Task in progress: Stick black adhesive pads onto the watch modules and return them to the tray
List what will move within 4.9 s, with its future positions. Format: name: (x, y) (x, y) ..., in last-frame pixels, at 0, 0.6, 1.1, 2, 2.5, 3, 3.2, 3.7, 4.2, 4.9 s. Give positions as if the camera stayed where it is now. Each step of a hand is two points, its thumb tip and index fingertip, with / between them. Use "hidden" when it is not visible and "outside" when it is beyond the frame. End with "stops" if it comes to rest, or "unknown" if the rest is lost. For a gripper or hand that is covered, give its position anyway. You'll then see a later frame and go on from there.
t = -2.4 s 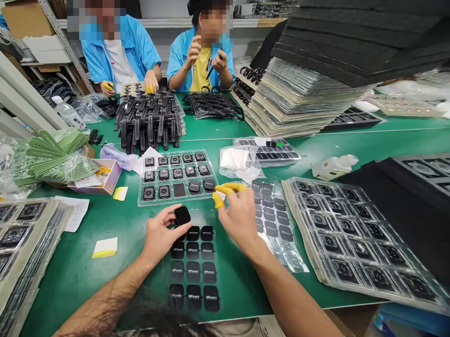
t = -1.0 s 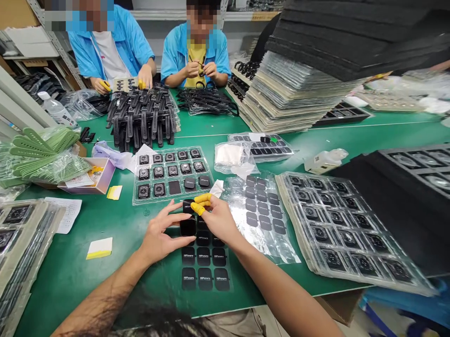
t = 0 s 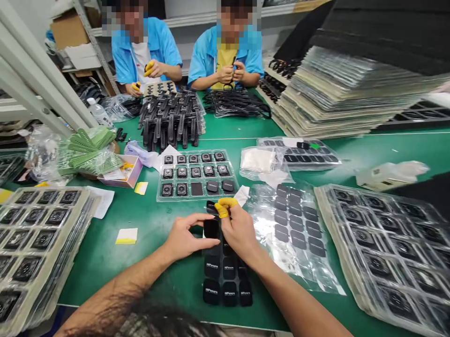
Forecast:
black square watch module: (212, 228) (206, 222) (203, 222) (202, 221) (198, 211) (202, 216) (205, 216) (197, 188) stops
black square watch module: (181, 189) (181, 189) (181, 189) (181, 189) (181, 189) (181, 189) (181, 189) (181, 189) (181, 189) (197, 196)
black adhesive pad: (212, 207) (223, 202) (206, 222) (203, 220) (196, 211) (201, 216) (205, 216) (200, 201) (196, 188) (196, 188)
left hand: (217, 241)/(214, 218) (212, 233)/(209, 214) (208, 231)/(206, 211) (207, 230)/(204, 211) (204, 217)/(196, 202) (204, 223)/(200, 205) (206, 227)/(202, 204) (200, 220)/(206, 213) (200, 222)/(206, 215) (204, 223)/(199, 206)
right hand: (223, 210)/(217, 206) (227, 202)/(227, 201) (205, 218)/(210, 215) (205, 218)/(209, 214) (203, 224)/(196, 203) (212, 212)/(209, 198) (209, 210)/(209, 200) (200, 183)/(200, 182) (192, 185)/(196, 178) (191, 199)/(193, 194)

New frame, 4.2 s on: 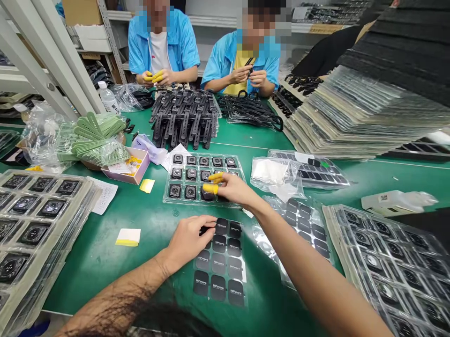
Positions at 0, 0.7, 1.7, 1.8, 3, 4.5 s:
black square watch module: (191, 193) (213, 201) (214, 228) (215, 229) (213, 225) (215, 228)
small white wiping cloth: (255, 203) (255, 203) (255, 203) (255, 203) hidden (263, 209)
left hand: (212, 230)/(219, 222) (217, 231)/(211, 212) (219, 238)/(215, 215) stops
right hand: (204, 189)/(207, 181) (207, 204)/(207, 198) (216, 225)/(214, 221) (225, 222)/(223, 220) unknown

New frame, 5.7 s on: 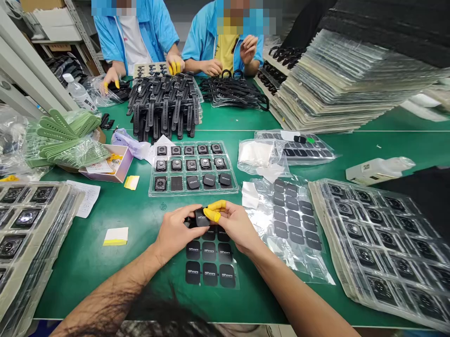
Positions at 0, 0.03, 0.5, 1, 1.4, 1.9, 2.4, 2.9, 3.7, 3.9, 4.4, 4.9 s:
black square watch module: (202, 218) (202, 218) (199, 213) (201, 214) (203, 218) (179, 184) stops
black square watch module: (160, 183) (160, 183) (160, 183) (160, 183) (160, 183) (160, 183) (160, 182) (198, 215) stops
small white wiping cloth: (250, 195) (250, 195) (250, 195) (250, 195) (250, 195) (250, 195) (250, 195) (250, 195) (250, 195) (250, 195) (230, 202) (214, 192)
black adhesive pad: (202, 217) (202, 217) (199, 212) (201, 214) (203, 218) (179, 184) stops
left hand: (203, 226)/(201, 207) (203, 226)/(201, 207) (204, 223)/(199, 203) (206, 226)/(200, 204) (210, 232)/(206, 208) (199, 223)/(207, 213) (199, 223)/(206, 214) (200, 223)/(198, 198) (205, 221)/(196, 203) (207, 224)/(200, 205) stops
right hand: (204, 215)/(207, 211) (204, 215)/(207, 211) (214, 216)/(208, 199) (215, 216)/(205, 201) (202, 212)/(202, 206) (184, 177)/(183, 176) (159, 186)/(161, 179) (200, 215)/(197, 207) (266, 179)/(266, 178) (265, 181)/(265, 180) (229, 203)/(228, 199) (218, 199)/(219, 199)

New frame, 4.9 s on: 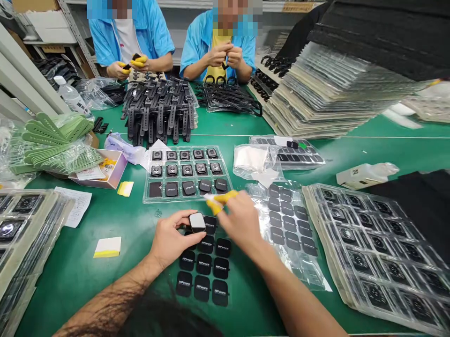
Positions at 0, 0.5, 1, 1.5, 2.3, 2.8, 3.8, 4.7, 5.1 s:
black square watch module: (197, 222) (196, 221) (191, 215) (200, 227) (200, 227) (197, 221) (199, 221) (155, 189) (155, 189)
black square watch module: (156, 171) (156, 171) (156, 171) (156, 171) (156, 171) (156, 171) (156, 171) (156, 173) (170, 191)
small white wiping cloth: (210, 199) (233, 199) stops
black adhesive pad: (210, 225) (210, 225) (248, 214) (201, 226) (200, 226) (197, 220) (199, 221) (155, 189) (155, 189)
left hand: (201, 233)/(197, 213) (200, 231)/(194, 210) (197, 225)/(191, 206) (199, 235)/(201, 214) (199, 237)/(201, 215) (201, 233)/(197, 211) (201, 234)/(199, 210) (193, 231)/(203, 219) (199, 229)/(191, 206)
right hand: (215, 207)/(215, 207) (210, 213)/(211, 210) (235, 213)/(238, 212) (202, 224)/(206, 219) (200, 223)/(203, 219) (204, 237)/(193, 217) (203, 220)/(204, 197) (156, 173)/(160, 169) (168, 190)/(175, 187)

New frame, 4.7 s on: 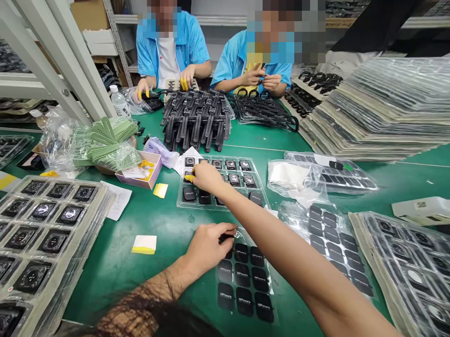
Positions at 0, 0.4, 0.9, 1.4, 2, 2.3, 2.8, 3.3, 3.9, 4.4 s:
black square watch module: (189, 177) (212, 197) (232, 230) (232, 226) (233, 229) (233, 232) (237, 231) (236, 231) (235, 229) (244, 239)
small white wiping cloth: (273, 214) (273, 214) (273, 214) (273, 214) (242, 225) (227, 223) (269, 220) (242, 209) (257, 196) (257, 196)
left hand: (232, 241)/(242, 230) (240, 240)/(229, 215) (237, 242)/(230, 218) (241, 237)/(228, 214) (243, 242)/(235, 220) (240, 243)/(237, 225) (242, 245)/(238, 223) (242, 242)/(236, 222) (241, 240)/(235, 218) (244, 246)/(250, 232)
right hand: (191, 177)/(194, 173) (214, 196)/(217, 193) (237, 229)/(237, 229) (294, 230)/(294, 227) (262, 227)/(256, 225) (245, 228)/(239, 224) (258, 227)/(261, 231) (249, 219)/(249, 222) (284, 207)/(282, 204) (264, 232)/(260, 213)

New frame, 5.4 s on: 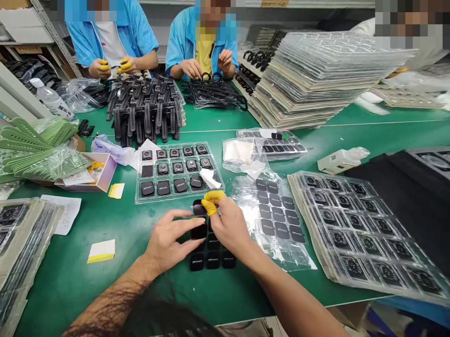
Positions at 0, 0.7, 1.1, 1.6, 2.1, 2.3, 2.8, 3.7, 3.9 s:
black square watch module: (198, 229) (195, 223) (192, 220) (192, 221) (191, 219) (188, 214) (191, 212) (147, 173) (147, 173)
black adhesive pad: (200, 208) (209, 203) (192, 218) (192, 220) (191, 219) (188, 213) (191, 212) (147, 173) (147, 173)
left hand: (199, 236)/(204, 222) (199, 234)/(197, 213) (194, 229)/(193, 207) (192, 230)/(193, 208) (194, 229)/(192, 208) (193, 226)/(188, 204) (189, 223)/(185, 198) (183, 219)/(184, 204) (183, 219)/(185, 205)
right hand: (211, 207)/(205, 204) (213, 198)/(213, 199) (193, 216)/(195, 212) (192, 216)/(194, 213) (197, 210)/(202, 202) (198, 220)/(192, 205) (186, 204)/(185, 194) (162, 162)/(163, 162) (164, 172)/(167, 166)

